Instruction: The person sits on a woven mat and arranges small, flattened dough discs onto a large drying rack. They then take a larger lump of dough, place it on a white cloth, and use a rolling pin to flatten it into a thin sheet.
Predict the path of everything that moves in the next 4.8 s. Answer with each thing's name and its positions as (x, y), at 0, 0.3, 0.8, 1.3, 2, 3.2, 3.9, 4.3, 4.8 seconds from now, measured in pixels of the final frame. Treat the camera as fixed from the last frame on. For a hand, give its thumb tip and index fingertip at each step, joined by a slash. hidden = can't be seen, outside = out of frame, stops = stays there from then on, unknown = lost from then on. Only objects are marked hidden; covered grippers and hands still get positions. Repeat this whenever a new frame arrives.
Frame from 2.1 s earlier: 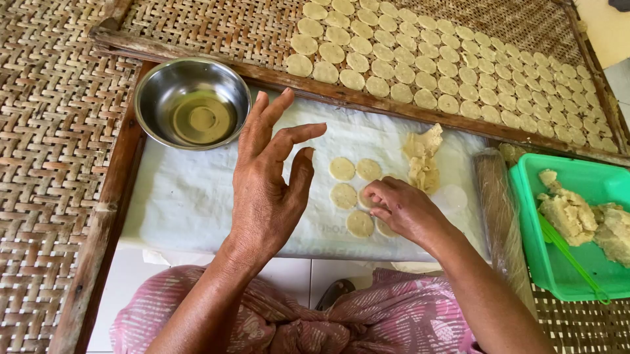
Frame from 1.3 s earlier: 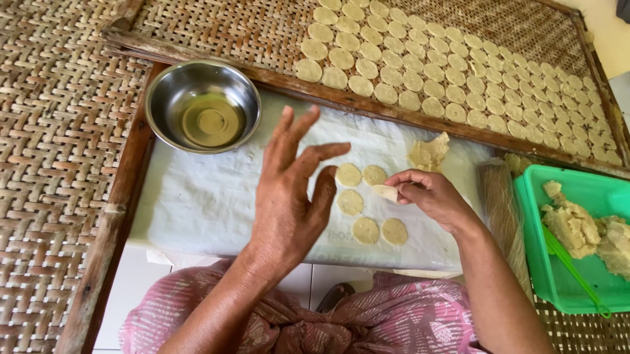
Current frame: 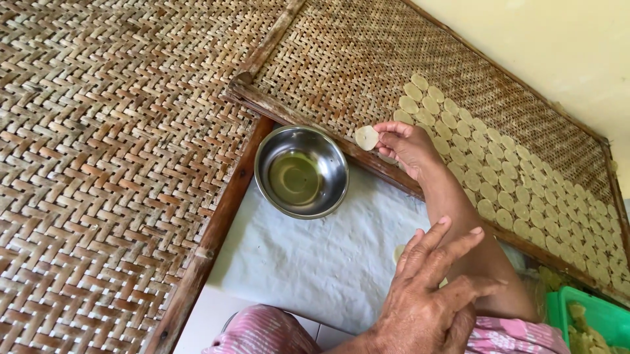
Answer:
small flat dough disc: (366, 138) (372, 142) (375, 143) (379, 148) stops
small flat dough disc: hidden hidden hidden hidden hidden (460, 188) (388, 119) (390, 126) (392, 128)
left hand: (462, 307)/(488, 297) (468, 312)/(490, 304) (468, 309)/(492, 302) (443, 282)/(482, 265) (428, 257)/(459, 246) (481, 349)/(521, 339) (479, 330)/(507, 321) (472, 328)/(502, 320) (472, 322)/(501, 315)
right hand: (380, 136)/(376, 129) (385, 141)/(380, 133) (387, 142)/(383, 135) (414, 155)/(413, 145) (430, 292)/(437, 288) (451, 171)/(450, 163) (395, 119)/(397, 108) (398, 126)/(397, 115) (404, 130)/(397, 119)

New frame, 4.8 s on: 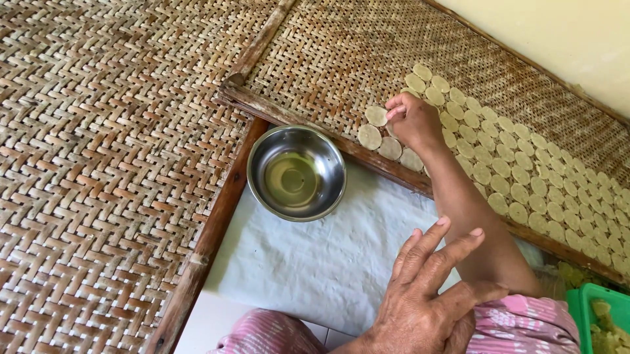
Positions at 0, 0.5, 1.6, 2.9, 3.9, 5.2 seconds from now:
left hand: (464, 308)/(492, 300) (457, 305)/(489, 297) (460, 305)/(492, 296) (387, 239)/(419, 225) (382, 235)/(412, 223) (377, 234)/(404, 222)
right hand: (397, 118)/(390, 108) (384, 112)/(384, 101) (391, 123)/(384, 112) (414, 271)/(423, 261) (416, 270)/(419, 266) (418, 266)/(417, 255)

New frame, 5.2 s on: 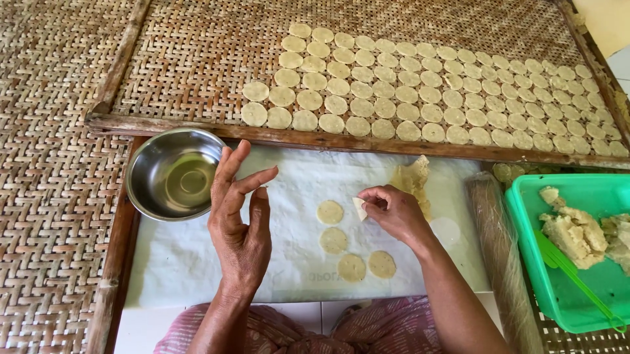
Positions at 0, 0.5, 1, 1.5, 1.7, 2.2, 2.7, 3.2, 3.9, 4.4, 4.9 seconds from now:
small flat dough disc: (360, 207) (364, 209) (386, 191) (291, 65) (256, 57) (270, 70) (274, 69) (275, 69) (275, 67) (275, 72) (275, 72)
left hand: (260, 191)/(274, 173) (266, 196)/(282, 179) (349, 255)/(365, 236) (363, 252)/(362, 236) (370, 246)/(365, 236) (370, 243)/(365, 235) (371, 245)/(364, 239) (372, 245)/(365, 238) (370, 245)/(364, 238) (353, 240)/(347, 230) (297, 210)/(301, 196)
right hand: (363, 206)/(362, 197) (369, 204)/(368, 200) (401, 187)/(397, 177) (321, 55)/(319, 41) (285, 50)/(283, 39) (297, 69)/(295, 56) (309, 66)/(299, 58) (303, 68)/(301, 61) (304, 67)/(304, 64) (308, 60)/(302, 60) (371, 156)/(382, 152)

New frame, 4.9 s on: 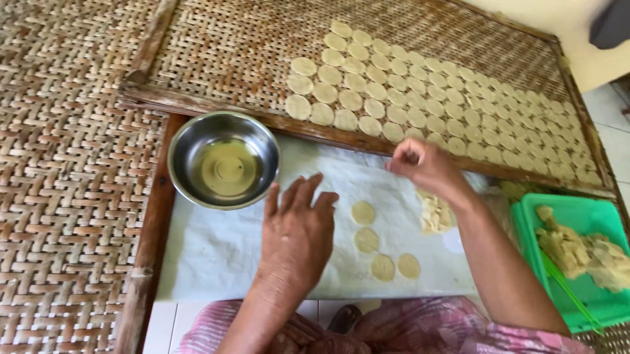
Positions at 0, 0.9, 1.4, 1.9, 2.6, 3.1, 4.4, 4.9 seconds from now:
small flat dough disc: (363, 212) (367, 225) (363, 224) (360, 222) (361, 217) (392, 177) (308, 42) (314, 49)
left hand: (327, 211)/(331, 198) (329, 209)/(330, 194) (329, 209)/(330, 195) (330, 209)/(329, 195) (332, 211)/(330, 197) (341, 214)/(340, 199) (360, 238)/(351, 232) (345, 230)/(341, 221)
right hand: (387, 167)/(396, 164) (364, 218)/(364, 208) (359, 215)/(356, 206) (353, 217)/(353, 204) (352, 220)/(354, 206) (399, 173)/(395, 160) (327, 47)/(324, 38) (347, 50)/(334, 44)

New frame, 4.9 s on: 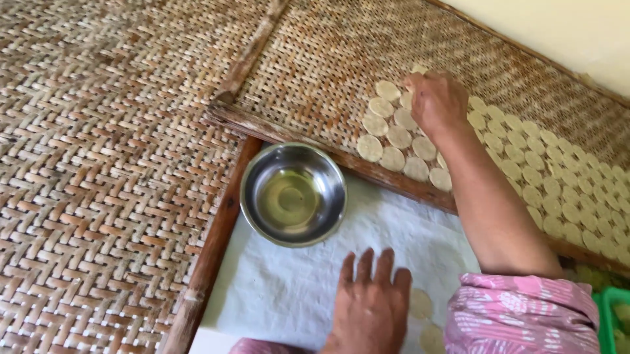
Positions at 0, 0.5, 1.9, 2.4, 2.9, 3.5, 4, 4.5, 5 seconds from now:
small flat dough disc: (457, 341) (457, 341) (457, 342) (460, 347) (467, 344) (495, 241) (392, 58) (389, 66) (389, 65)
left hand: (402, 291)/(397, 279) (407, 283)/(397, 272) (428, 293)/(418, 282) (427, 293)/(417, 281) (423, 292)/(414, 281) (425, 292)/(412, 279) (420, 312)/(407, 312) (415, 310)/(405, 305) (413, 310)/(404, 306)
right hand: (418, 92)/(405, 85) (464, 296)/(472, 293) (447, 348)/(449, 327) (449, 353)/(453, 340) (470, 347)/(467, 327) (512, 236)/(503, 224) (404, 53)/(406, 45) (399, 69)/(403, 59) (402, 70)/(400, 60)

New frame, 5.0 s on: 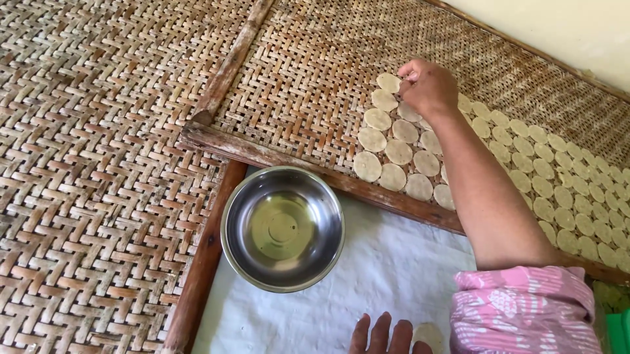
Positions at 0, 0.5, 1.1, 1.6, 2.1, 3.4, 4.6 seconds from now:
small flat dough disc: (389, 83) (404, 98) stops
left hand: (421, 349)/(411, 344) (407, 349)/(405, 338) outside outside outside outside/(446, 332) outside/(473, 338)
right hand: (403, 87)/(401, 77) (435, 117)/(431, 110) outside outside outside outside outside/(496, 344)

